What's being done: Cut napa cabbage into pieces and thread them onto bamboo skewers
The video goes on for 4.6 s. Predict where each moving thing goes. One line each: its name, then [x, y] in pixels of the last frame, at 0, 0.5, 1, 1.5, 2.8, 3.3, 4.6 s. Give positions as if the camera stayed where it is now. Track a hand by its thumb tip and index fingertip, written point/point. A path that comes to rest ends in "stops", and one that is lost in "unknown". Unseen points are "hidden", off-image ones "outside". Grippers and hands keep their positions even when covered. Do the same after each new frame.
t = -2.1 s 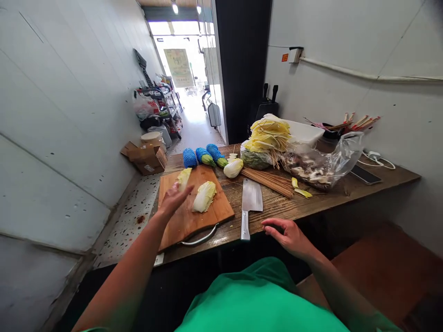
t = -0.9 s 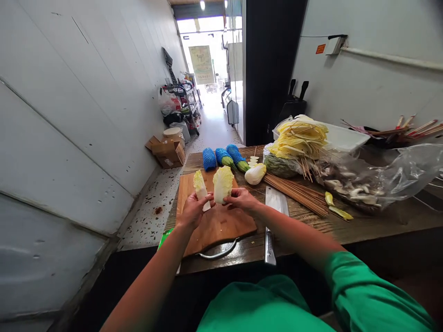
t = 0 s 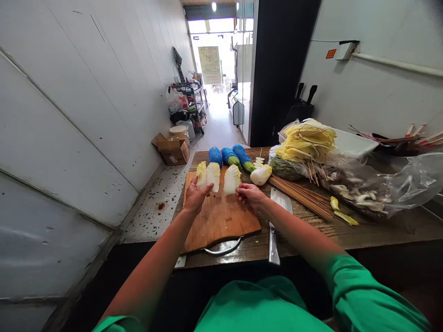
steel cleaver: [278, 216] [278, 216] [278, 216] [278, 216] [281, 214] [296, 223] [223, 211]
narrow curved cabbage strip: [201, 174] [205, 172] [211, 181] [211, 175] [208, 181] stops
napa cabbage leaf: [232, 180] [232, 182] [232, 182] [232, 182] [234, 174] [221, 213] [224, 222]
napa cabbage leaf: [213, 176] [219, 183] stops
left hand: [215, 184]/[205, 174] [203, 183]/[203, 171] [207, 194]/[207, 185] [215, 186]/[215, 184] [228, 183]/[232, 174] [210, 214]/[204, 205] [210, 226]/[213, 220]
right hand: [234, 191]/[238, 192] [252, 199]/[250, 198] [304, 198]/[303, 196] [301, 198]/[303, 199] [271, 233]/[271, 210] [317, 252]/[305, 230] [244, 217]/[244, 219]

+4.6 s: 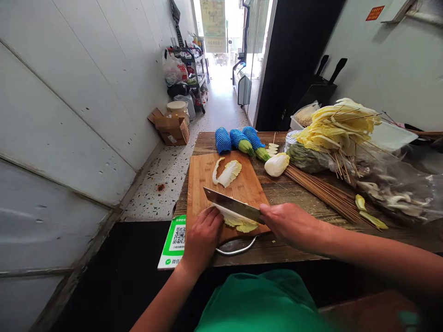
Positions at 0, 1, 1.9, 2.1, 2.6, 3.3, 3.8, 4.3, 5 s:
steel cleaver: [239, 208] [239, 213] [239, 204] [231, 204] [326, 197] [310, 204] [299, 215] stops
napa cabbage leaf: [239, 220] [237, 216] [238, 217] [237, 220] [247, 209] [248, 211] [248, 216] [251, 216] [253, 217]
cut cabbage leaf strip: hidden hidden [241, 197] [241, 197] [241, 197] [241, 197] [234, 201] [256, 166] [207, 163]
left hand: [221, 223]/[225, 216] [219, 223]/[225, 216] [220, 222]/[226, 216] [220, 222]/[225, 216] [235, 209]/[248, 202] [238, 222]/[246, 216] [237, 225]/[245, 218] [236, 227]/[244, 219] [237, 227]/[242, 222]
right hand: [266, 218]/[265, 221] [270, 226]/[267, 229] [265, 217]/[261, 217] [253, 212]/[250, 212] [323, 216]/[322, 220] [314, 221]/[316, 217] [241, 204]/[241, 196] [254, 164]/[258, 165] [212, 158]/[212, 162]

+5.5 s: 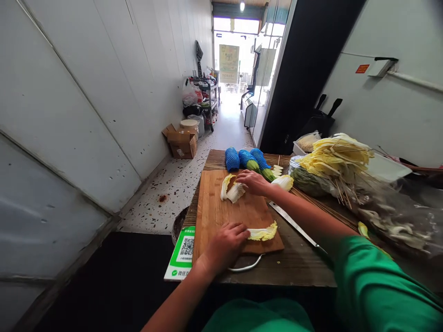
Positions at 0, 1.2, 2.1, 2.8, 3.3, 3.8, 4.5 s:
steel cleaver: [296, 228] [317, 226] [256, 209] [253, 211] [250, 197] [311, 221] [291, 213]
napa cabbage leaf: [236, 192] [252, 214] [248, 219] stops
left hand: [247, 240]/[251, 236] [253, 225]/[246, 225] [244, 227]/[246, 221] [241, 226]/[245, 222] [239, 229]/[246, 222] [255, 233]/[252, 220] [260, 245]/[256, 227]
right hand: [242, 185]/[234, 183] [336, 252]/[329, 231] [280, 213]/[281, 213] [280, 213]/[279, 213] [279, 208]/[279, 210] [337, 240]/[333, 239] [308, 228]/[309, 223]

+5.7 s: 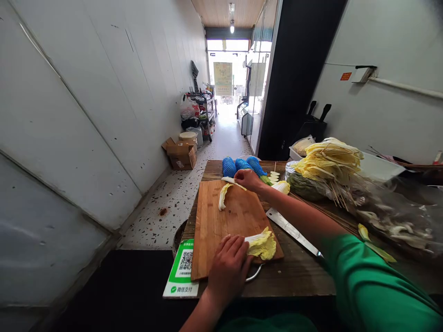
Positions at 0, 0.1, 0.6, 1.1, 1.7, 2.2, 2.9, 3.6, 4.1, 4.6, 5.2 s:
small napa cabbage head: [281, 188] [281, 188] [279, 192] [276, 189] [289, 181] [254, 218] [249, 210] [250, 218] [270, 189] [275, 188] [283, 193]
napa cabbage leaf: [260, 245] [261, 245] [260, 239] [255, 239] [258, 231] [256, 232] stops
napa cabbage leaf: hidden hidden hidden hidden hidden hidden hidden [284, 195] [324, 198] [334, 206] [253, 222]
left hand: [249, 257]/[251, 245] [248, 256]/[252, 246] [249, 257]/[251, 247] [248, 255]/[241, 250] [250, 236]/[247, 236] [252, 230]/[258, 223] [264, 234]/[250, 210] [266, 231]/[253, 215] [286, 188]/[275, 189] [285, 187]/[277, 187] [250, 227]/[244, 220]
right hand: [237, 180]/[235, 180] [237, 178]/[234, 178] [282, 196]/[279, 194] [274, 200]/[278, 181] [299, 180]/[295, 174] [262, 260]/[270, 210] [272, 239]/[268, 219] [297, 218]/[290, 201] [327, 213]/[323, 213] [333, 220]/[330, 217] [280, 223]/[277, 222]

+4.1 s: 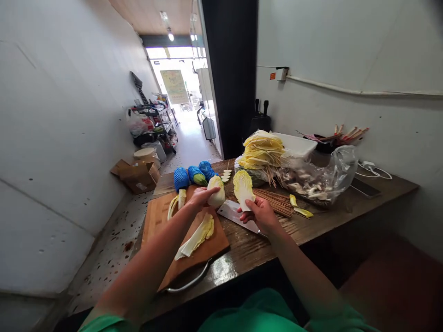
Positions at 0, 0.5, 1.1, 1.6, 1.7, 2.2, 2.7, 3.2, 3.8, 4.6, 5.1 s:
steel cleaver: [237, 217] [237, 217] [237, 217] [237, 217] [227, 229] [219, 216] [155, 221] [162, 223] [155, 233] [257, 232] [238, 220]
small napa cabbage head: [216, 192] [223, 189] [230, 191] stops
napa cabbage leaf: [243, 189] [255, 193] [187, 230] [168, 248] [168, 248] [172, 234] [174, 238] [180, 234] [181, 237] [152, 246] [154, 249]
left hand: [220, 188]/[216, 191] [224, 187]/[219, 188] [178, 236]/[178, 231] [141, 268]/[134, 254] [148, 270]/[152, 254] [168, 248]/[176, 240] [170, 251]/[177, 243] [171, 248]/[176, 241] [171, 250]/[176, 242] [155, 251]/[150, 244] [148, 246]/[151, 241]
right hand: [244, 201]/[243, 202] [254, 204]/[254, 203] [208, 223]/[209, 222] [243, 235]/[241, 228] [258, 238]/[254, 227] [253, 224]/[248, 215] [190, 222]/[198, 219] [191, 220]/[200, 216] [181, 226]/[190, 222] [274, 248]/[273, 236] [250, 237]/[253, 231]

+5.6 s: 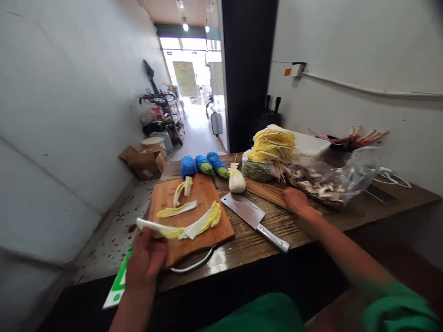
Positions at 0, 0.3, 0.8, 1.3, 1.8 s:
napa cabbage leaf: [160, 229] [153, 235] [146, 257] [162, 257] [146, 267]
bamboo skewer: hidden hidden [222, 248] [206, 270] [200, 293]
left hand: [149, 229]/[144, 227] [148, 242]/[142, 238] [150, 266]/[147, 260] [165, 275]/[167, 262] [156, 287]/[159, 274]
right hand: [287, 197]/[285, 199] [295, 204]/[293, 206] [240, 284]/[230, 267] [242, 291]/[225, 281] [225, 297]/[215, 288]

